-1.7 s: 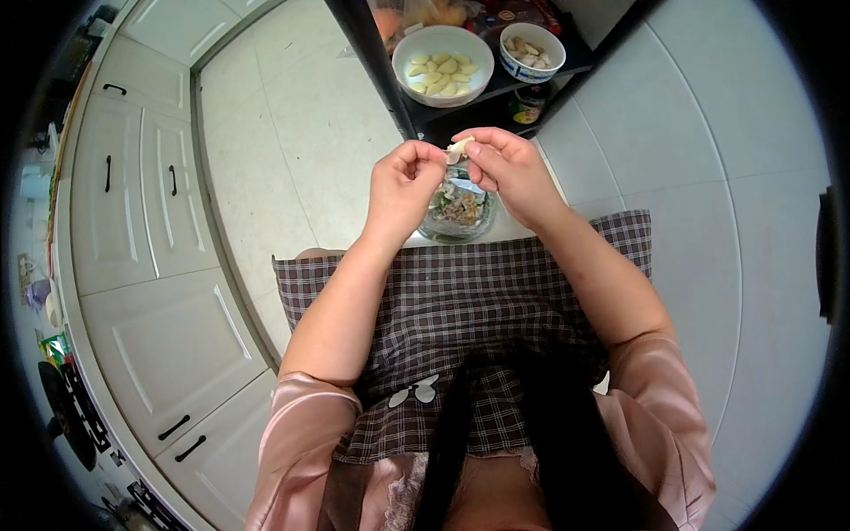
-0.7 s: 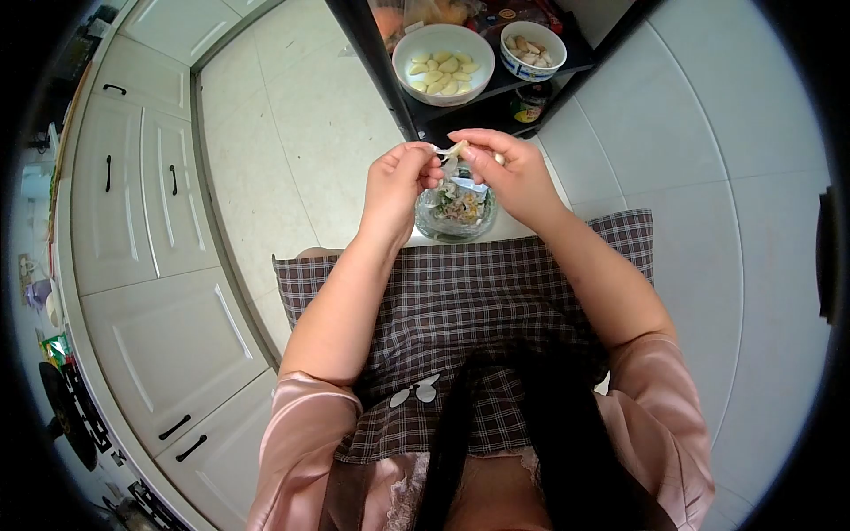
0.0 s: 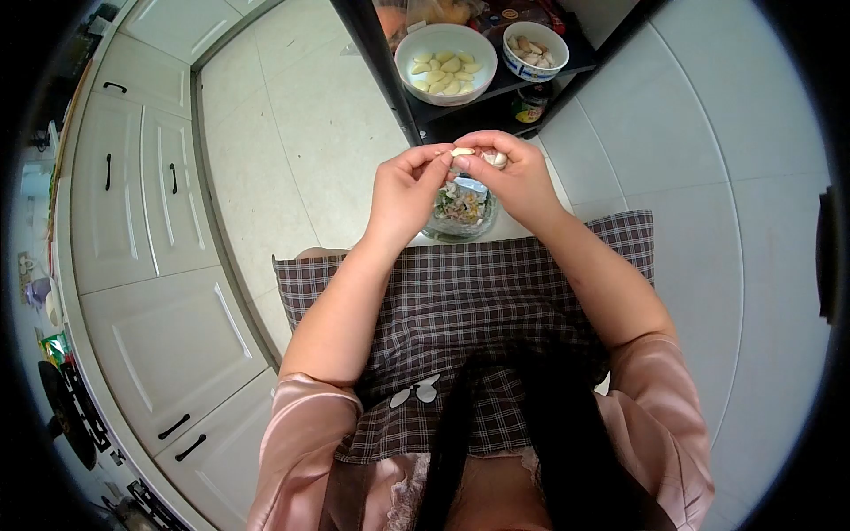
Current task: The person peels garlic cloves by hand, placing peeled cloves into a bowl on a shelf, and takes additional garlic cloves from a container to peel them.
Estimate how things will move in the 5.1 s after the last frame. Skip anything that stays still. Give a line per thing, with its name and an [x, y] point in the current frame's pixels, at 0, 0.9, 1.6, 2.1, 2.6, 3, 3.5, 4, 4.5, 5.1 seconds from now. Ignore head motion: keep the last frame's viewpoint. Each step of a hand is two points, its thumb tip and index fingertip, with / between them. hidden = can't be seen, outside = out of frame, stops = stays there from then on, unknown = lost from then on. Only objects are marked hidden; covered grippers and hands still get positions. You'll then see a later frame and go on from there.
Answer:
left hand: [450, 156]/[455, 151] [444, 154]/[444, 158] [462, 168]/[461, 161] [456, 168]/[455, 166] [453, 172]/[451, 171] [449, 158]/[449, 155] [447, 161]/[448, 156] [445, 159]/[445, 159] [450, 163]/[449, 150] [444, 151]/[444, 149]
right hand: [463, 163]/[458, 146] [466, 160]/[456, 155] [462, 172]/[470, 164] [462, 176]/[470, 167] [469, 155]/[466, 151] [470, 155]/[462, 151] [465, 162]/[457, 157] [462, 155]/[453, 145] [473, 152]/[466, 141] [471, 157]/[466, 146]

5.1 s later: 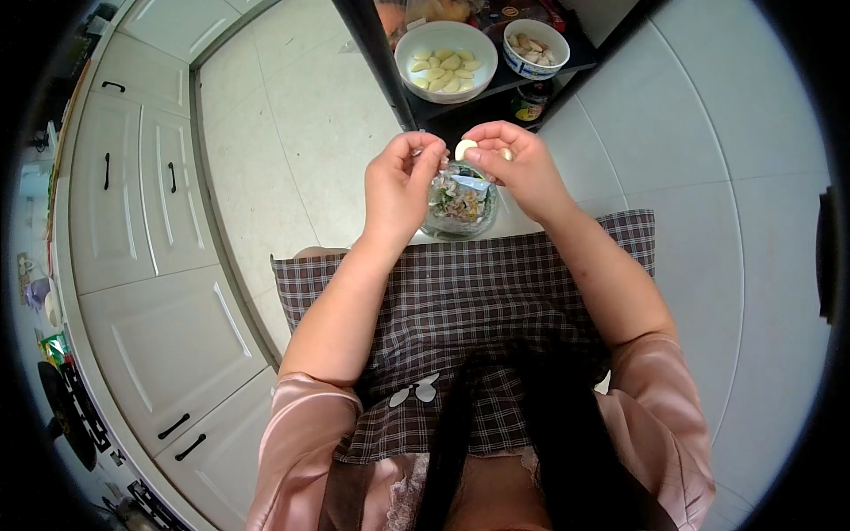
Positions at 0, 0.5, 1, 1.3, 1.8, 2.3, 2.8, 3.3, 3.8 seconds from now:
garlic clove: [506, 154] [502, 131] [498, 108] [471, 146] [469, 148] [490, 155] [483, 154] [470, 169] [488, 147]
garlic clove: hidden hidden hidden [481, 164] [504, 172] [528, 169] hidden hidden hidden
left hand: [443, 149]/[443, 147] [464, 192]/[460, 183] [461, 176]/[463, 168] [450, 154]/[450, 140] [474, 162]/[470, 142] [480, 153]/[495, 153] [474, 159]/[476, 154] [460, 168]/[465, 171] [462, 162]/[465, 162]
right hand: [470, 155]/[465, 143] [468, 156]/[466, 150] [497, 81]/[476, 70] [478, 141]/[456, 118] [489, 147]/[467, 136] [490, 171]/[495, 147] [497, 163]/[487, 140] [482, 177]/[475, 159] [497, 152]/[479, 145]

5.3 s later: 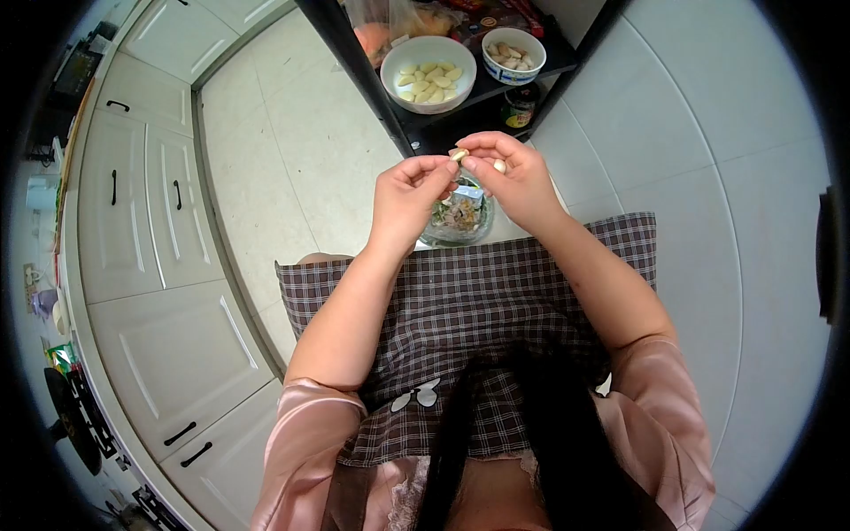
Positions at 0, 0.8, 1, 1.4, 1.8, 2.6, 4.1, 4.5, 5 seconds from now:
garlic clove: [460, 154] [460, 161] [456, 166] [464, 159] [461, 165] [457, 156] [462, 154] [449, 164] [444, 164]
garlic clove: [499, 166] [489, 167] [484, 171] [494, 166] [493, 168] [491, 163] [489, 175] [484, 179] hidden
left hand: [450, 165]/[454, 164] [449, 175]/[446, 175] [441, 170]/[439, 172] [430, 165]/[429, 165] [453, 169]/[449, 166] [439, 173]/[438, 173] [440, 165]/[440, 166] [436, 163]/[438, 164] [426, 162]/[433, 163]
right hand: [466, 163]/[461, 144] [460, 168]/[453, 157] [456, 173]/[449, 163] [465, 172]/[457, 158] [463, 173]/[461, 162] [459, 168]/[456, 152] [472, 146]/[453, 157] [469, 144]/[451, 159] [455, 166]/[444, 162]

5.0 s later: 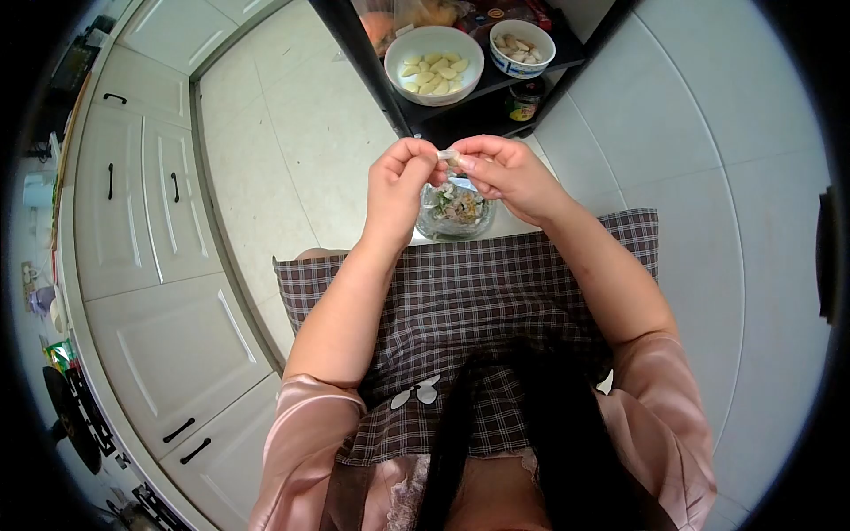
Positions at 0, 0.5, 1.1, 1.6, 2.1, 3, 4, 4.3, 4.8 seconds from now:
garlic clove: [452, 158] [459, 151] [462, 151] [463, 153] [460, 159] [454, 160] [440, 112] hidden hidden
garlic clove: hidden hidden [496, 155] [497, 156] [495, 159] hidden [472, 100] [481, 106] hidden
left hand: [432, 156]/[439, 157] [440, 156]/[444, 162] [456, 162]/[454, 153] [453, 162]/[450, 153] [440, 153]/[437, 163] [462, 168]/[450, 141] [449, 155]/[450, 141] [414, 126]/[414, 113] [421, 209]/[421, 209]
right hand: [463, 161]/[450, 156] [473, 150]/[456, 149] [469, 157]/[462, 155] [468, 159]/[457, 148] [466, 165]/[455, 151] [471, 156]/[463, 158] [474, 82]/[460, 70] [482, 86]/[468, 70] [494, 192]/[479, 193]

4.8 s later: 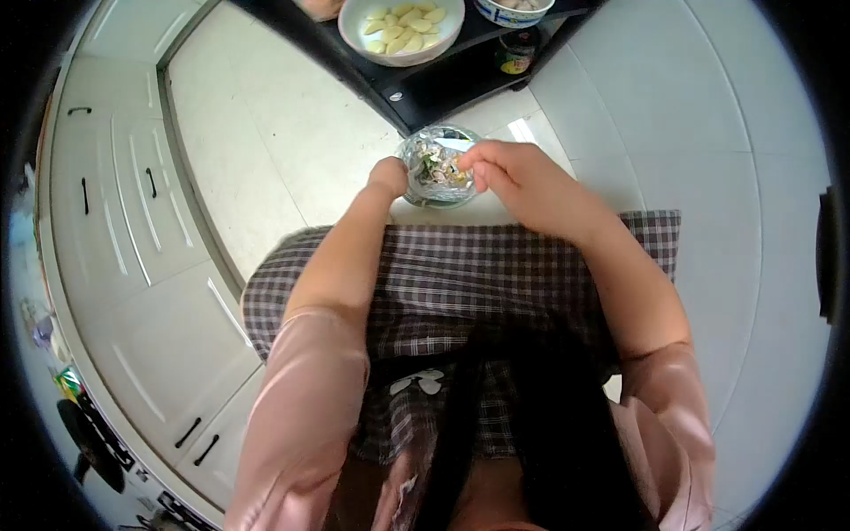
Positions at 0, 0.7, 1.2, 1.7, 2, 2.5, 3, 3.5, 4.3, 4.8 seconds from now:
garlic clove: hidden hidden hidden hidden hidden hidden [478, 162] [462, 147] [474, 143] [469, 149]
left hand: [405, 176]/[405, 175] [422, 154]/[420, 158] [424, 155]/[424, 158] [439, 167]/[423, 159] [426, 138]/[424, 142] [431, 25]/outside [464, 178]/[464, 161] [450, 150]/[449, 145] [467, 148]/[469, 139] [460, 152]/[464, 153]
right hand: [483, 170]/[466, 170] [498, 221]/[497, 212] [496, 219]/[494, 208] [496, 220]/[489, 213] [514, 211]/[502, 202] [475, 175]/[467, 167] [470, 171]/[469, 157] [472, 165]/[462, 142] [479, 152]/[475, 141] [476, 158]/[474, 143]

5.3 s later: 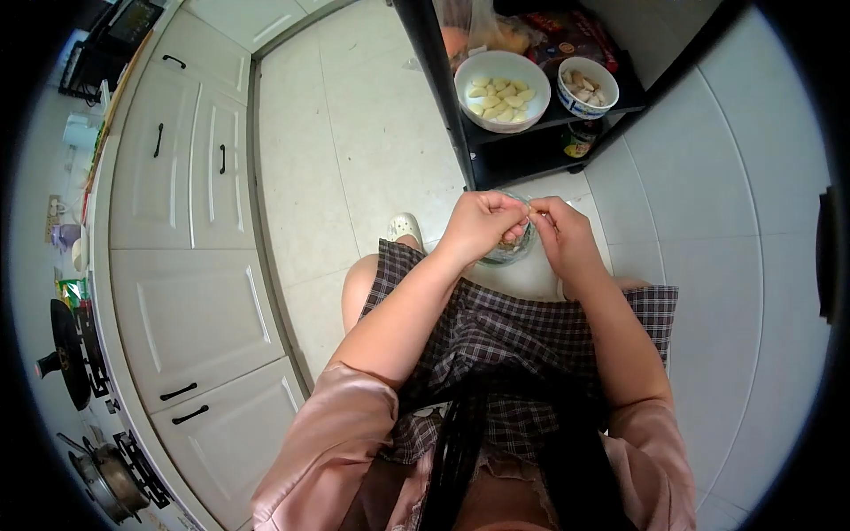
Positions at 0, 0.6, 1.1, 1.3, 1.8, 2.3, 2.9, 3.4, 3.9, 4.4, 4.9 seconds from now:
left hand: [524, 212]/[523, 214] [521, 212]/[522, 216] [524, 206]/[520, 209] [525, 206]/[522, 210] [524, 207]/[522, 213] [504, 193]/[501, 197] [521, 203]/[521, 199] [520, 203]/[519, 203] [511, 197]/[510, 195] [523, 203]/[522, 196] [524, 207]/[522, 204]
right hand: [538, 217]/[536, 207] [532, 219]/[532, 209] [533, 212]/[535, 202] [533, 214]/[535, 203] [527, 213]/[529, 205] [545, 195]/[535, 192] [536, 208]/[530, 196] [529, 214]/[527, 203] [540, 207]/[537, 194] [534, 211]/[525, 193] [532, 212]/[528, 203]

